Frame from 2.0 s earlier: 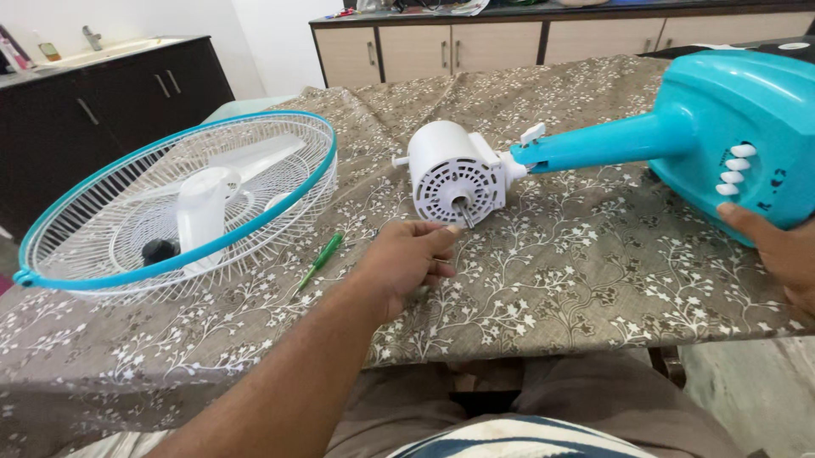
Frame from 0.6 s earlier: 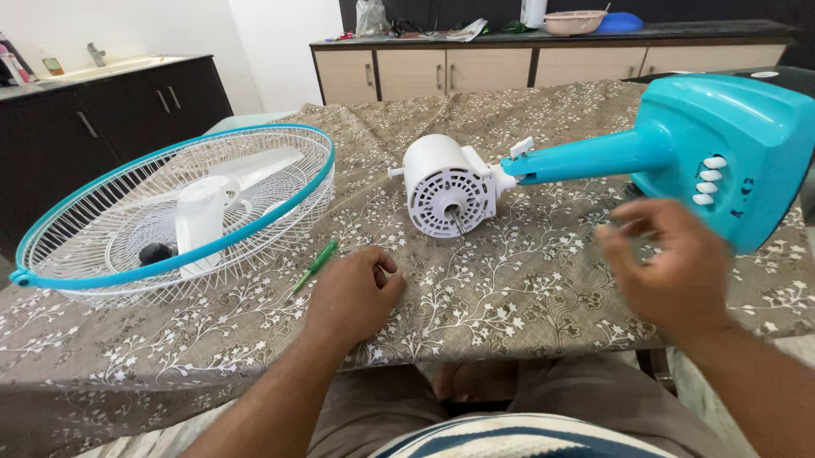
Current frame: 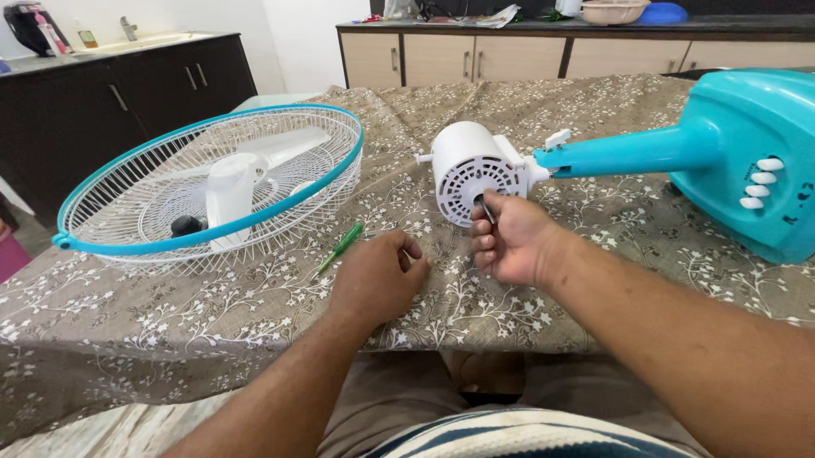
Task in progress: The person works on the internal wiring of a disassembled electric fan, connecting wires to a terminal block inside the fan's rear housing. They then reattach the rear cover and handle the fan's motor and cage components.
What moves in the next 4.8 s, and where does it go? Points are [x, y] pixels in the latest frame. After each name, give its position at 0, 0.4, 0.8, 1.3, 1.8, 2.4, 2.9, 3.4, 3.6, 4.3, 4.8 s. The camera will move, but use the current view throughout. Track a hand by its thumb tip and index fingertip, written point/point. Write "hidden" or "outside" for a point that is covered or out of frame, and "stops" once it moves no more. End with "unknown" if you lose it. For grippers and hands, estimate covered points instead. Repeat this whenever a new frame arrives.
teal fan stand with white motor housing: [624, 153] [624, 153] [624, 153] [624, 147] [622, 142] [621, 136] [634, 138] [633, 145] [631, 145] [637, 153] [634, 152]
left hand: [427, 265]/[413, 262] [427, 264]/[414, 262] [456, 234]/[437, 175] [486, 209]/[432, 137] [474, 196]/[431, 147] [473, 118]/[477, 113] [506, 73]/[496, 75] [494, 89]/[422, 57] [507, 173]/[417, 112] [509, 216]/[422, 151] [504, 221]/[444, 151]
right hand: [486, 189]/[478, 211] [483, 193]/[478, 226] [595, 145]/[575, 174] [624, 153]/[606, 142] [610, 148]/[597, 142] [623, 139]/[599, 133] [668, 142]/[597, 129] [657, 134]/[589, 136] [655, 131]/[587, 135] [668, 139]/[602, 144] [666, 136]/[607, 139]

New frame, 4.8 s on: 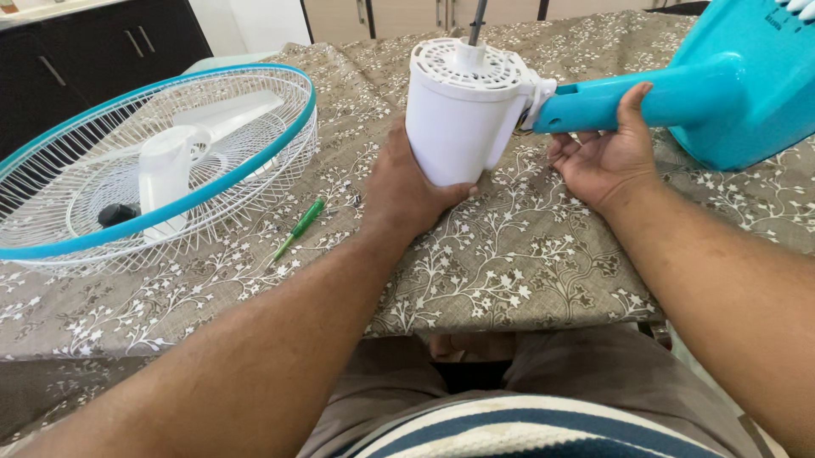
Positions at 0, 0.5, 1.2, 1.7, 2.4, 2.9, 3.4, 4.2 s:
teal fan stand with white motor housing: [618, 103] [622, 103] [633, 101] [588, 107] stops
teal-rimmed fan grille with white blade: [155, 165] [155, 165] [155, 165] [155, 165] [137, 155] [121, 176] [130, 169] [116, 103]
left hand: [475, 192]/[404, 116] [474, 184]/[402, 120] [433, 203]/[390, 133] [258, 182]/[250, 173] [175, 204]/[182, 233] [19, 220]/outside [21, 230]/[6, 250] outside
right hand: [653, 82]/[588, 92] [630, 82]/[579, 101] [432, 205]/[454, 216] [431, 213]/[451, 223] [350, 207]/[368, 186] [204, 162]/[239, 147] [244, 150]/[295, 123] [259, 78]/[273, 88]

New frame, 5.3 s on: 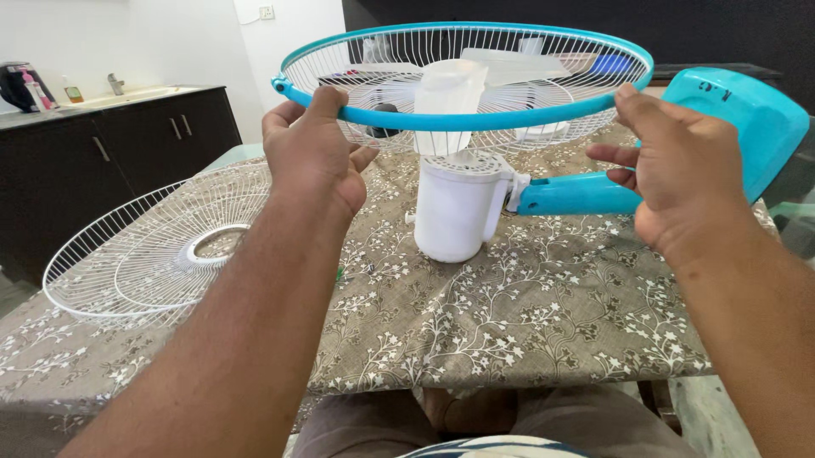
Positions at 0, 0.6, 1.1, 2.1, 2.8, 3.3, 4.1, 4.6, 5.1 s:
teal-rimmed fan grille with white blade: [461, 87] [403, 90] [343, 104] [265, 107] [226, 205] [223, 213] [198, 239] stops
white plastic ring nut: [541, 130] [488, 128] [442, 151] hidden [514, 173] [535, 168] [540, 157] [501, 116] [456, 120]
left hand: [337, 94]/[302, 105] [285, 137]/[242, 136] [243, 151]/[243, 152] [176, 164]/[177, 164] [174, 231]/[173, 234] [146, 234]/[67, 272] [301, 207]/[253, 172] [460, 221]/[424, 151] [452, 233]/[415, 164]
right hand: [628, 96]/[616, 103] [582, 89]/[569, 102] [499, 111]/[551, 63] outside/[561, 0] [519, 159]/[519, 162] [521, 163]/[527, 163] [536, 159]/[535, 153] [496, 123]/[499, 113] [457, 142]/[463, 128]

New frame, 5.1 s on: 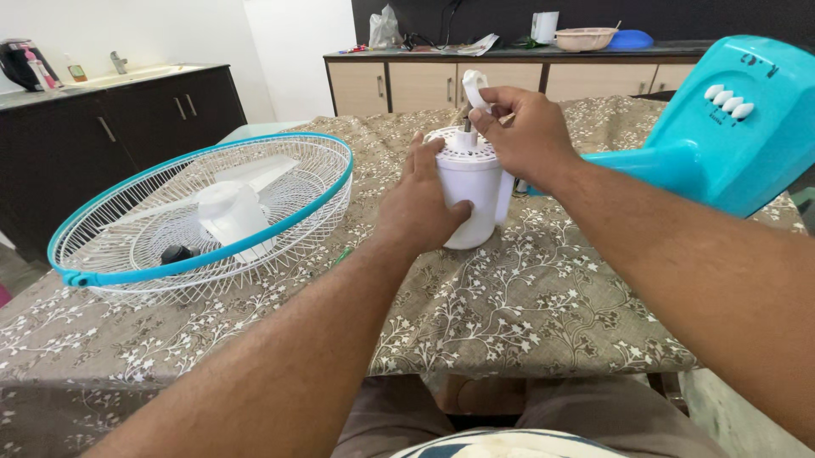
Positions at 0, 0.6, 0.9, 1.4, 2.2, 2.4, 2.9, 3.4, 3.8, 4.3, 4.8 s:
teal-rimmed fan grille with white blade: [210, 212] [210, 212] [210, 212] [210, 212] [207, 218] [204, 217] [218, 214] [230, 147] [299, 76] [344, 135] [333, 142]
white plastic ring nut: [475, 90] [473, 100] [484, 94] [502, 126] [456, 249] [462, 263] [456, 276] stops
left hand: [468, 211]/[431, 139] [470, 214]/[431, 139] [473, 214]/[434, 137] [444, 210]/[403, 150] [257, 227]/[302, 225] [267, 225]/[312, 237] [275, 221]/[320, 222] [298, 190]/[336, 192] [326, 146]/[387, 150] [306, 193]/[342, 243] [295, 188]/[251, 211]
right hand: [475, 115]/[481, 100] [463, 121]/[487, 84] [468, 108]/[498, 84] [488, 137]/[522, 109] [448, 267]/[467, 230] [451, 284]/[469, 250] [444, 288]/[467, 254] [463, 254]/[482, 243] [458, 92]/[429, 138] [377, 141]/[382, 147] [378, 166]/[378, 167]

